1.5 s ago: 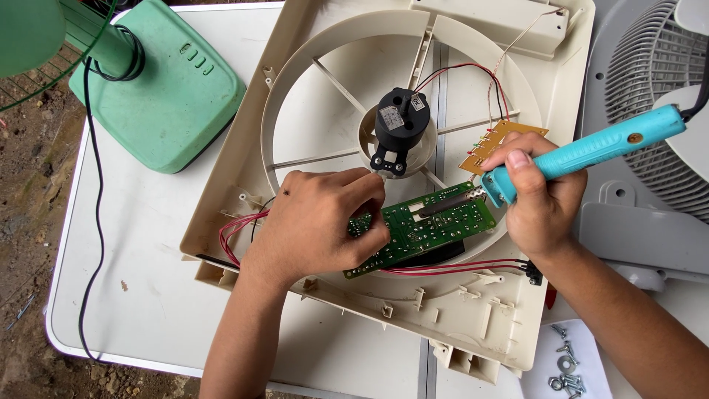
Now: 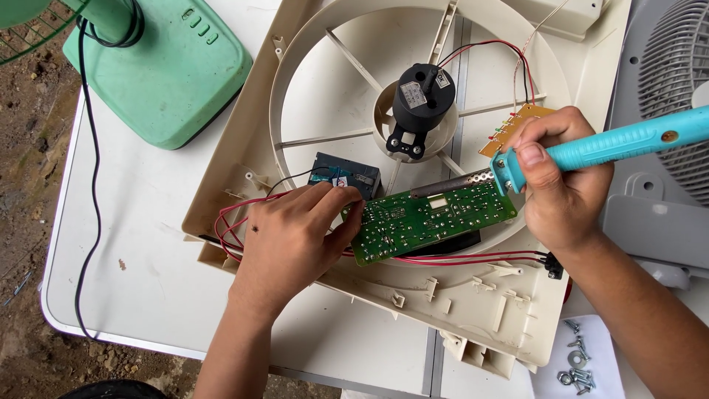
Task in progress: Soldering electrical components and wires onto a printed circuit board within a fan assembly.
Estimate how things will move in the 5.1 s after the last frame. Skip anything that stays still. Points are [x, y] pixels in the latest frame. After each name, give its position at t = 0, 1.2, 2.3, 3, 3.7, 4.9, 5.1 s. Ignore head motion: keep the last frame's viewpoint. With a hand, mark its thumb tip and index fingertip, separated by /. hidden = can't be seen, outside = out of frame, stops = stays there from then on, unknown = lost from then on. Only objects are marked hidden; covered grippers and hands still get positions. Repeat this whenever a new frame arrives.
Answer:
left hand: [350, 194]/[351, 203] [321, 207]/[342, 220] [479, 289]/[478, 318] [351, 203]/[352, 202] [348, 198]/[349, 199] [354, 198]/[355, 199] [353, 204]/[353, 206]
right hand: [527, 145]/[526, 148] [541, 142]/[538, 143] [546, 138]/[542, 142] [540, 141]/[535, 144] [534, 142]/[529, 142] stops

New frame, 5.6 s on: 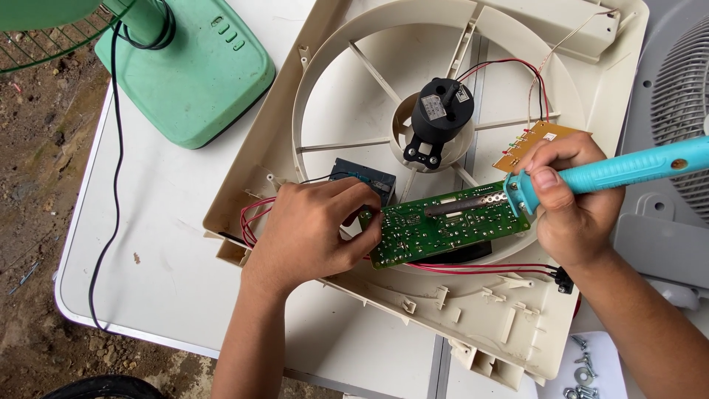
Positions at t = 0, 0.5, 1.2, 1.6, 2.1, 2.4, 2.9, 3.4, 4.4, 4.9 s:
right hand: [541, 171]/[536, 169] [530, 172]/[530, 167] [526, 173]/[525, 166] [532, 171]/[529, 167] [530, 174]/[526, 168] [528, 174]/[525, 168] [525, 179]/[521, 170] [527, 178]/[524, 171] [526, 180]/[522, 174] [535, 172]/[529, 172]

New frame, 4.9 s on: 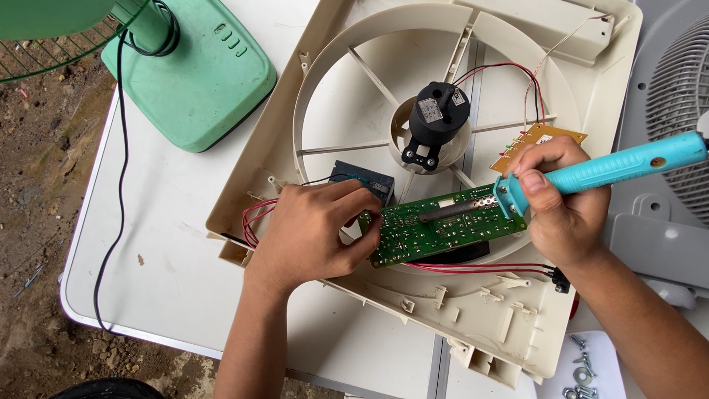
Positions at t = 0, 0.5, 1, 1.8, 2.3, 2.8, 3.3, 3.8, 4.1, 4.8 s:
left hand: [370, 220]/[373, 218] [367, 224]/[370, 224] [370, 221]/[375, 221] [366, 223]/[368, 221] [369, 229]/[373, 229] [366, 227]/[370, 227] [369, 230]/[371, 230] [369, 228]/[372, 228] [391, 233]/[391, 231] [382, 237]/[380, 238]

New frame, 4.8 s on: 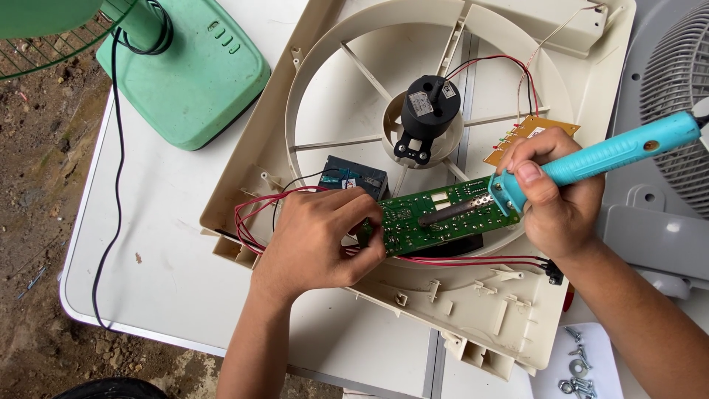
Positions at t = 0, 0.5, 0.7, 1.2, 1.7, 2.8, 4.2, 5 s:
turquoise soldering iron: [562, 171] [564, 170] [564, 170] [559, 172] [555, 173] [548, 178] [547, 181] [538, 184]
left hand: [373, 230]/[371, 231] [371, 232]/[374, 232] [370, 230]/[371, 232] [375, 237]/[377, 236] [363, 230]/[365, 231] [365, 237]/[364, 237] [354, 247]/[354, 244] [351, 250]/[350, 249]
right hand: [524, 165]/[517, 170] [526, 164]/[521, 172] [526, 165]/[519, 172] [522, 167]/[517, 175] [518, 169]/[511, 171] [513, 177]/[507, 178] [511, 184]/[503, 178] [506, 190]/[492, 183]

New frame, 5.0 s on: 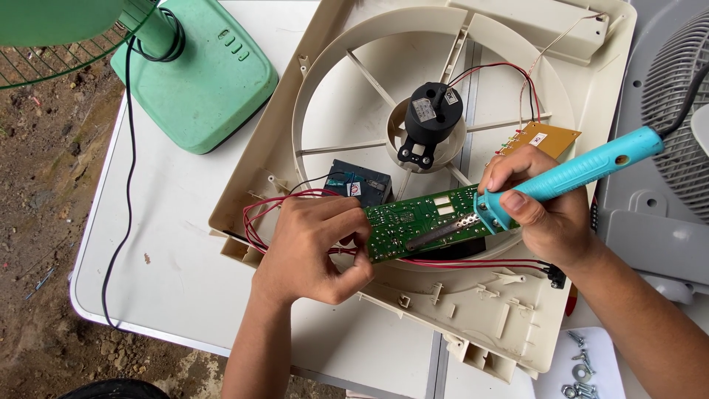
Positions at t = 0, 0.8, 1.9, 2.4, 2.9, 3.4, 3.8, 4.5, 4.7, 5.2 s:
left hand: [355, 252]/[354, 250] [360, 244]/[357, 240] [353, 241]/[350, 238] [351, 240]/[346, 237] [349, 238]/[347, 236] [351, 233]/[350, 230] [351, 232]/[350, 231] [348, 236]/[346, 233] stops

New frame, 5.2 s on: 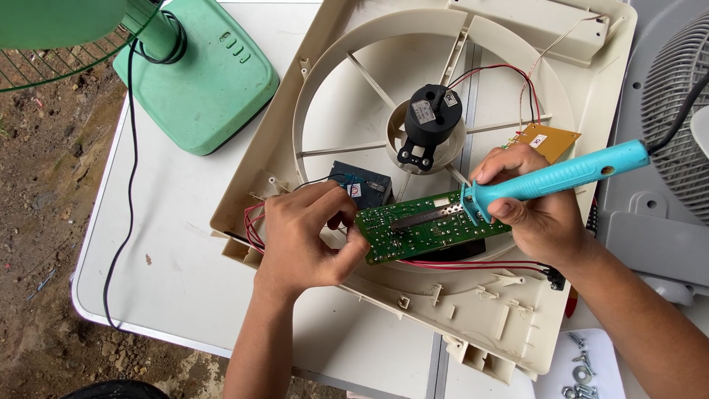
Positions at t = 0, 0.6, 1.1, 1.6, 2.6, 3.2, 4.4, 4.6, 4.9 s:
turquoise soldering iron: [524, 187] [533, 182] [534, 180] [533, 180] [535, 177] [533, 175] [530, 182] [514, 181] [517, 167]
left hand: [347, 233]/[344, 230] [350, 228]/[345, 227] [354, 227]/[350, 226] [351, 219]/[346, 218] [349, 209]/[344, 213] [353, 208]/[349, 211] [347, 210]/[343, 214] [346, 210]/[342, 214] [346, 205]/[342, 211]
right hand: [496, 205]/[484, 181] [500, 192]/[491, 175] [503, 188]/[494, 172] [502, 189]/[493, 171] [502, 186]/[496, 168] [498, 182]/[496, 166] [493, 192]/[494, 170] [481, 192]/[492, 168] [487, 187]/[487, 156]

